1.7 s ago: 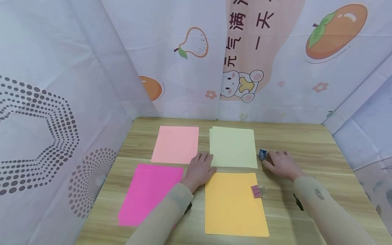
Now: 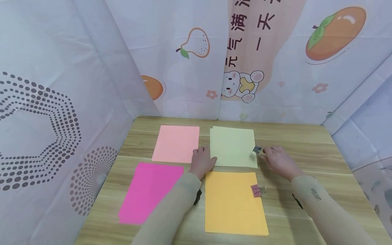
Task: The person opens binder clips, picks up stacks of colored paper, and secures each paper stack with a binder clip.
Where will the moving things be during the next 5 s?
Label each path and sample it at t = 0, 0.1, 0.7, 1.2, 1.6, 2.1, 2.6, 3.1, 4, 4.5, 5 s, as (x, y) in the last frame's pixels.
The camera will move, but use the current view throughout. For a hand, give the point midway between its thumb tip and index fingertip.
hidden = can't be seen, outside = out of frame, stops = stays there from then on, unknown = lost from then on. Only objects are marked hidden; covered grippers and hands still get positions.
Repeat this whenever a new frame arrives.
pale yellow-green paper stack: (233, 147) (233, 147) (233, 147) (233, 147) (233, 148) (237, 148) (232, 148) (228, 150) (225, 149) (225, 149) (226, 146)
left hand: (211, 154) (211, 153) (214, 152) (214, 152) (215, 154) (218, 158) (211, 154) (206, 151) (204, 152) (204, 153) (207, 146)

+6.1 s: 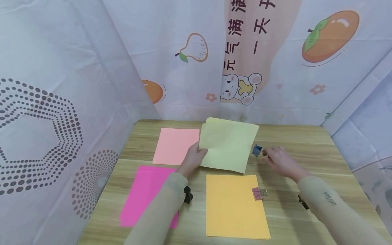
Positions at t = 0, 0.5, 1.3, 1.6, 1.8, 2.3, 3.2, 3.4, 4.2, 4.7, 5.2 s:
pale yellow-green paper stack: (227, 146) (229, 147) (229, 151) (229, 151) (230, 150) (230, 150) (230, 149) (230, 148) (230, 150) (231, 151) (235, 155)
left hand: (206, 146) (207, 147) (207, 148) (207, 149) (207, 150) (208, 150) (210, 150) (209, 150) (210, 155) stops
right hand: (264, 158) (264, 159) (264, 160) (263, 160) (262, 161) (259, 162) (257, 161) (256, 158) (256, 147) (254, 145) (253, 144)

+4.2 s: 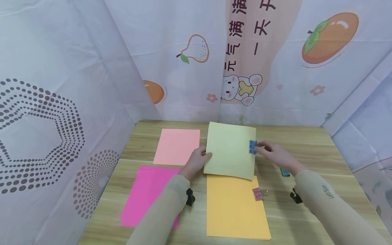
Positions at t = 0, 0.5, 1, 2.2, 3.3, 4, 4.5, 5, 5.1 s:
left hand: (210, 155) (210, 155) (212, 153) (211, 157) (200, 154) (182, 161) (173, 167) (164, 173) (163, 174)
right hand: (257, 148) (255, 145) (253, 145) (252, 140) (268, 147) (276, 153) (281, 155) (285, 157) (286, 158)

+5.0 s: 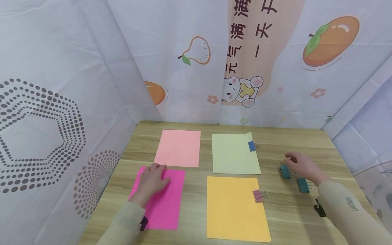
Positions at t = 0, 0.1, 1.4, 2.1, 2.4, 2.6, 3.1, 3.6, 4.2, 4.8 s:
teal binder clip: (285, 171) (285, 171) (285, 172) (285, 172) (285, 172) (284, 172) (282, 171) (281, 170) (278, 169) (274, 167)
right hand: (286, 159) (287, 160) (293, 170) (293, 173) unknown

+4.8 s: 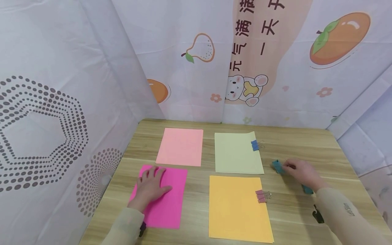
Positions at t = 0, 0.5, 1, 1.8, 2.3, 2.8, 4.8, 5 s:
right hand: (284, 170) (283, 171) (284, 175) (284, 178) (284, 178) (284, 179) (290, 174) (289, 174)

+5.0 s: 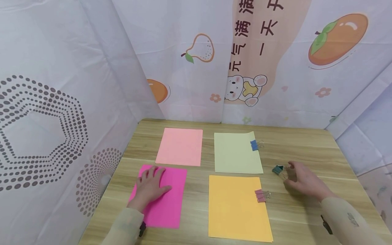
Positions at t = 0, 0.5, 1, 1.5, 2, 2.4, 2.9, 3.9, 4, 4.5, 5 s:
right hand: (288, 174) (284, 174) (283, 176) (283, 178) (283, 180) stops

